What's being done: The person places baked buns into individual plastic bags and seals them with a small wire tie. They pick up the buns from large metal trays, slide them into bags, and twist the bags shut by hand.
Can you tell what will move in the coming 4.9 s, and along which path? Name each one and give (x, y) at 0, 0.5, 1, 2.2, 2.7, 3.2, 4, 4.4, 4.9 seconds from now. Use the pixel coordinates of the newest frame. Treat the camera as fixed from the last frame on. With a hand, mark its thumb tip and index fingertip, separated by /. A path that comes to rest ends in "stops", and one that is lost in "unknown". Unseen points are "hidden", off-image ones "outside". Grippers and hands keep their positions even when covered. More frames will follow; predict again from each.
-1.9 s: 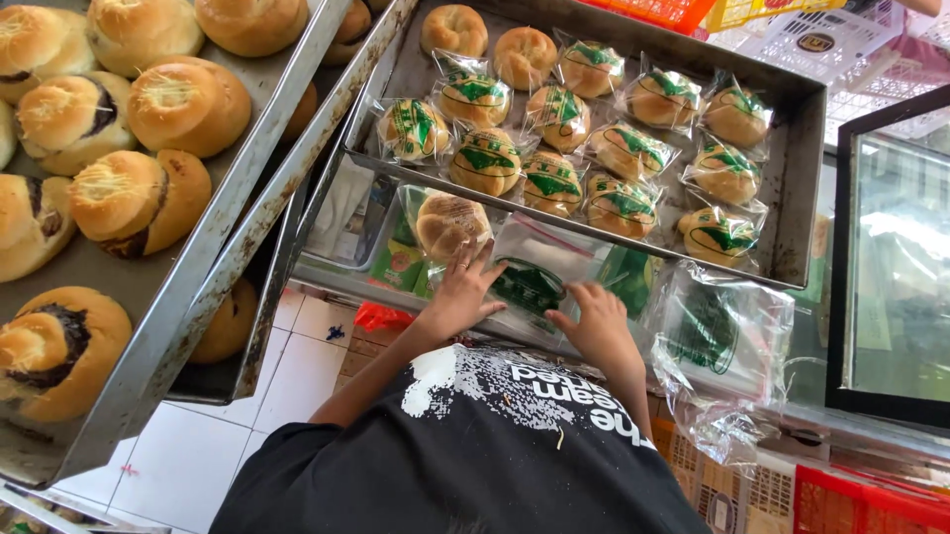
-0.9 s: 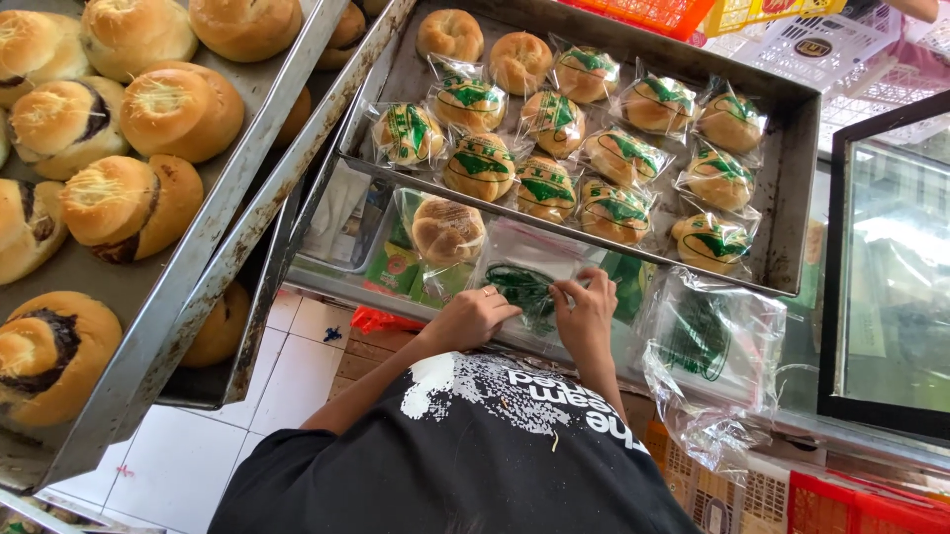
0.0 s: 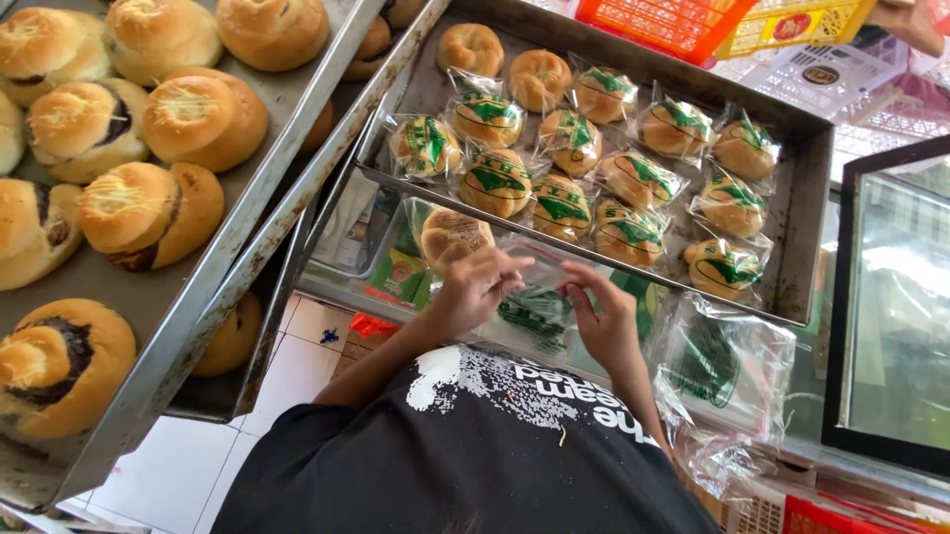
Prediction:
clear plastic bag with green logo: (537, 294) (551, 241) (553, 223) (528, 210) (565, 229) (577, 233) (514, 307) (532, 306) (534, 247)
left hand: (521, 276)/(531, 262) (524, 266)/(488, 160) (514, 222)/(516, 208) (495, 244)/(500, 234) (532, 289)/(546, 281) (510, 265)/(507, 256) (507, 285)/(511, 277) (513, 292)/(542, 267) (525, 299)/(556, 281)
right hand: (568, 289)/(566, 265) (601, 233)/(615, 217) (541, 283)/(575, 227) (550, 257)/(568, 238) (544, 271)/(556, 251) (577, 272)/(587, 261) (527, 330)/(523, 328) (533, 299)/(529, 286) (535, 296)/(531, 280)

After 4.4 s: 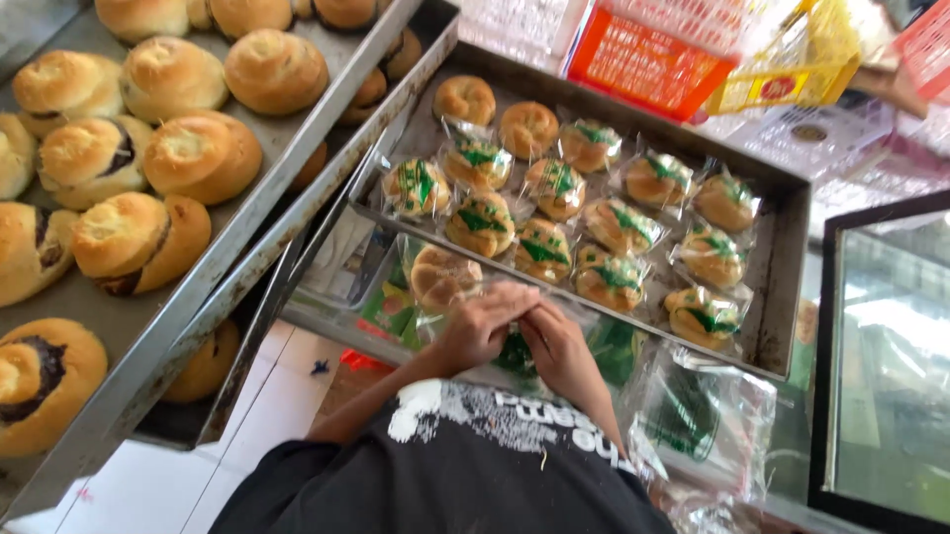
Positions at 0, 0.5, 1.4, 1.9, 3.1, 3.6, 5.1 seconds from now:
clear plastic bag with green logo: (518, 335) (525, 278) (371, 220) (369, 222) (431, 174) (434, 188) (514, 255)
plain round bun: (527, 129) (527, 129) (516, 126) (516, 135) (480, 215) (461, 211) (517, 255)
left hand: (504, 319)/(533, 296) (517, 327)/(546, 310) (388, 268)/(392, 245) (382, 270)/(384, 248) (448, 235)/(440, 199) (446, 220)/(422, 182) (485, 282)/(488, 217)
right hand: (523, 328)/(519, 314) (528, 324)/(524, 308) (519, 91)/(542, 93) (515, 128)/(519, 114) (519, 196)/(503, 192) (496, 221)/(492, 193) (516, 281)/(508, 231)

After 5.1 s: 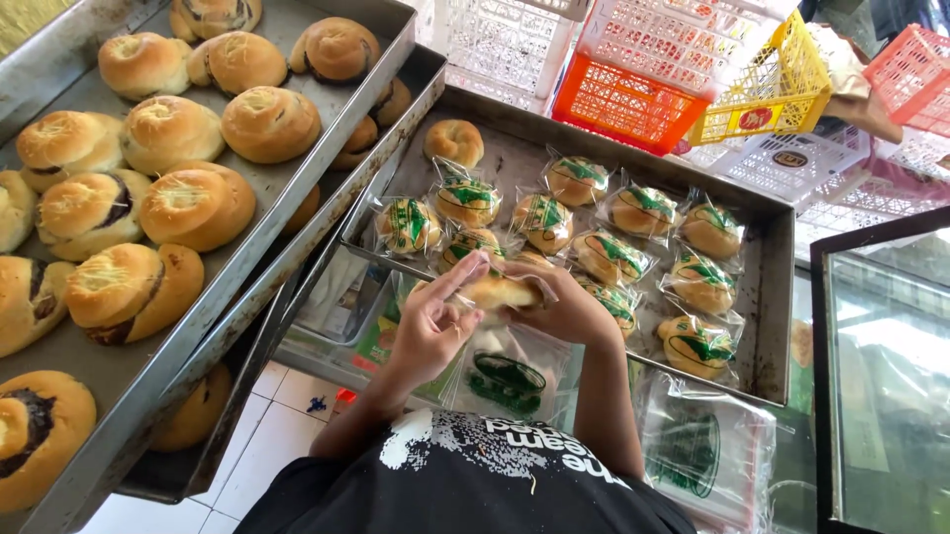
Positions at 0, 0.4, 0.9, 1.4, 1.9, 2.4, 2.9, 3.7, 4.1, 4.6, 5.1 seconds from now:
clear plastic bag with green logo: (500, 288) (523, 334) (510, 283) (534, 284) (565, 265) (574, 287) (581, 301) (567, 306) (568, 325) (560, 337) (562, 346)
plain round bun: (500, 291) (523, 339) (510, 292) (534, 293) (566, 274) (574, 298) (577, 315) (564, 315) (568, 333) (560, 345) (561, 354)
left hand: (473, 316)/(472, 253) (473, 312)/(436, 253) (477, 275)/(478, 247) (498, 254)/(516, 245) (521, 219)/(538, 212) (561, 255)/(580, 211) (572, 275)/(598, 250) (565, 291)/(585, 260) (553, 302)/(574, 275) (560, 302)/(573, 276) (566, 320)/(581, 294)
right hand: (505, 313)/(494, 264) (534, 337)/(515, 292) (564, 251)/(548, 242) (591, 241)/(571, 248) (637, 227)/(632, 225) (577, 230)/(598, 212) (630, 234)/(622, 235) (598, 254)/(596, 255) (622, 273)/(617, 275) (569, 292)/(586, 282) (592, 288)/(591, 290)

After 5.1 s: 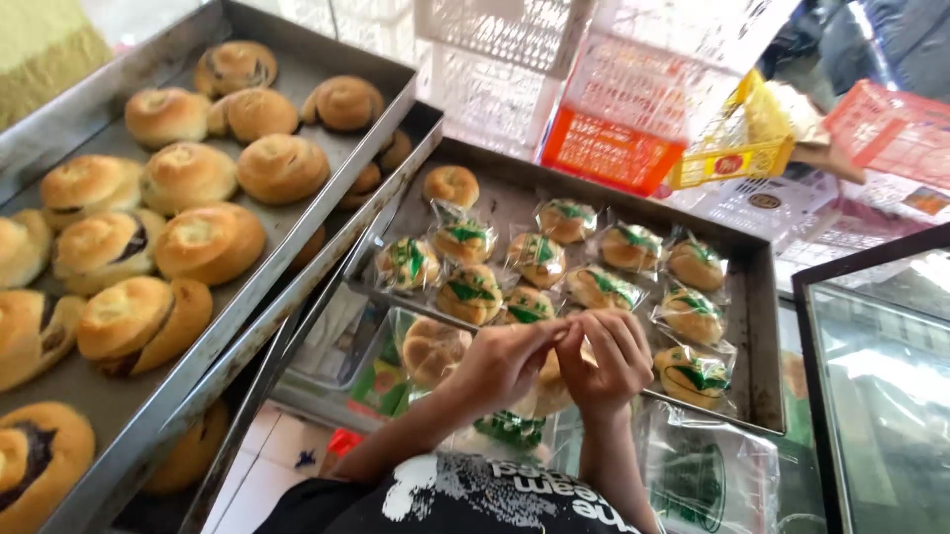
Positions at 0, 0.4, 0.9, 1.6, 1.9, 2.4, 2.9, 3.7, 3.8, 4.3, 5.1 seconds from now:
clear plastic bag with green logo: (552, 371) (512, 344) (504, 321) (519, 346) (522, 347) (542, 342) (537, 351) (507, 307) (519, 301) (537, 275) (506, 163)
plain round bun: (552, 378) (512, 352) (504, 326) (519, 350) (520, 353) (541, 346) (537, 356) (507, 308) (519, 302) (537, 276) (505, 165)
left hand: (556, 345)/(569, 318) (484, 306)/(498, 290) (462, 267)/(477, 250) (493, 287)/(510, 270) (504, 295)/(522, 276) (489, 286)/(508, 267) (472, 288)/(466, 302) (460, 279)/(464, 246) (465, 287)/(463, 242) (484, 270)/(499, 256) (479, 157)/(489, 163)
right hand: (579, 312)/(578, 314) (738, 338)/(725, 331) (609, 322)/(619, 293) (615, 347)/(604, 302) (588, 353)/(587, 312) (630, 325)/(621, 300) (631, 335)/(624, 340) (584, 307)/(579, 293) (583, 303)/(577, 293) (596, 288)/(587, 277) (596, 276)/(586, 268)

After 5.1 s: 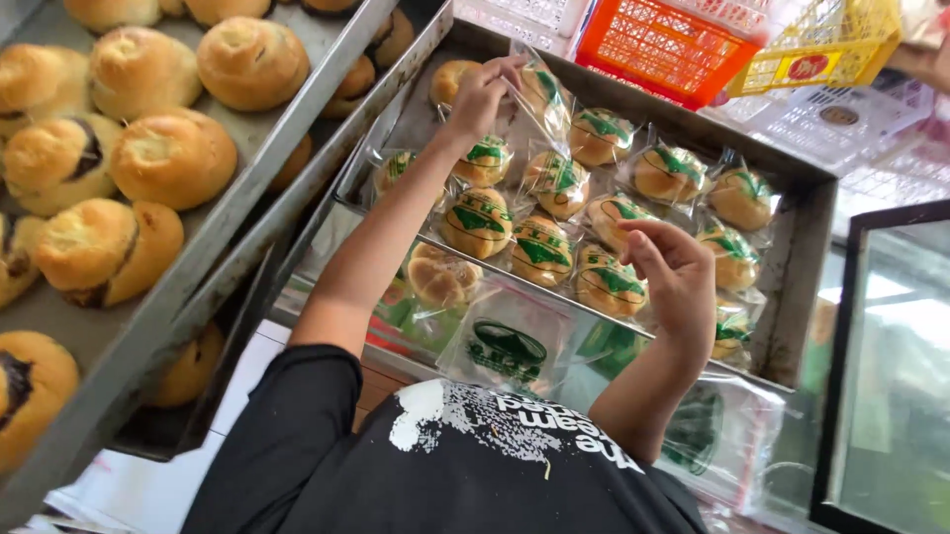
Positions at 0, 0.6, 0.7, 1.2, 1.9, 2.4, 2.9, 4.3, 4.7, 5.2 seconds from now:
clear plastic bag with green logo: (540, 95) (518, 160) stops
plain round bun: (539, 96) (517, 163) stops
clear plastic bag with green logo: (506, 344) (506, 344) (506, 344) (506, 344) (522, 368) (514, 378) (527, 393) (539, 399) (537, 397) (523, 395)
left hand: (507, 85)/(519, 92) (520, 353)/(548, 342) (500, 378)/(530, 364) (490, 391)/(516, 358) (498, 389)/(499, 384) (512, 384)/(519, 367) (510, 375)/(523, 359) (511, 371)/(528, 370) (505, 376)/(536, 366) (496, 368)/(522, 359)
right hand: (633, 237)/(622, 227) (590, 294)/(588, 267) (586, 318)/(584, 282) (574, 376)/(590, 343) (596, 391)/(623, 362) (613, 393)/(641, 358) (535, 390)/(545, 342) (556, 383)/(550, 361) (554, 384)/(550, 361) (566, 363)/(560, 352)

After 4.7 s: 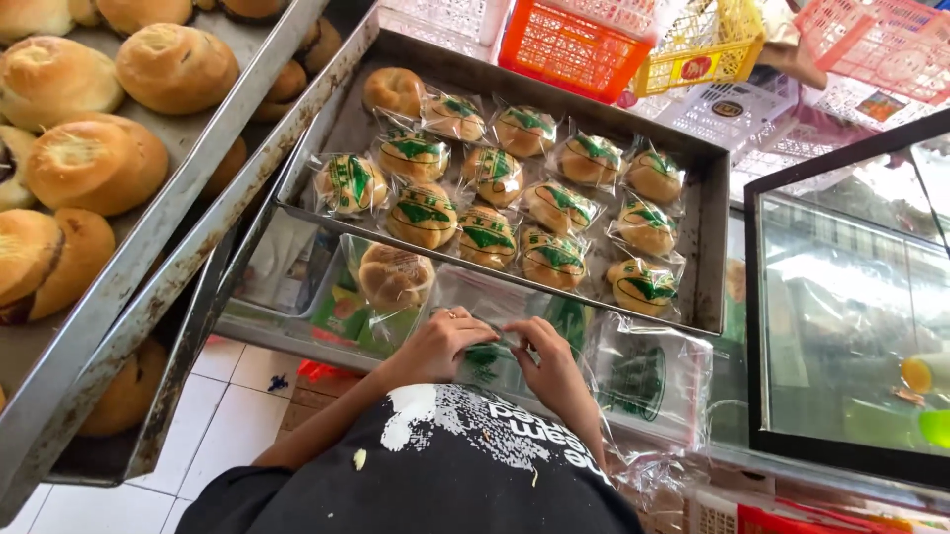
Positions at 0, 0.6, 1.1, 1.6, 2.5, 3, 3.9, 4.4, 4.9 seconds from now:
clear plastic bag with green logo: (490, 344) (482, 340) (479, 336) (497, 349) (484, 314) (491, 256) (461, 328) (429, 345) (393, 301)
left hand: (465, 349)/(494, 335) (455, 341)/(479, 330) (453, 332)/(464, 312) (479, 384)/(500, 272) (472, 256)/(475, 258) (501, 266)/(464, 211) (429, 280)/(443, 270) (379, 290)/(395, 259) (334, 281)/(349, 249)
right hand: (512, 351)/(506, 329) (522, 329)/(515, 319) (526, 340)/(533, 307) (523, 334)/(524, 330) (547, 317)/(556, 284) (540, 262)/(553, 265) (473, 308)/(479, 287) (441, 135)/(447, 120) (377, 60)/(397, 56)

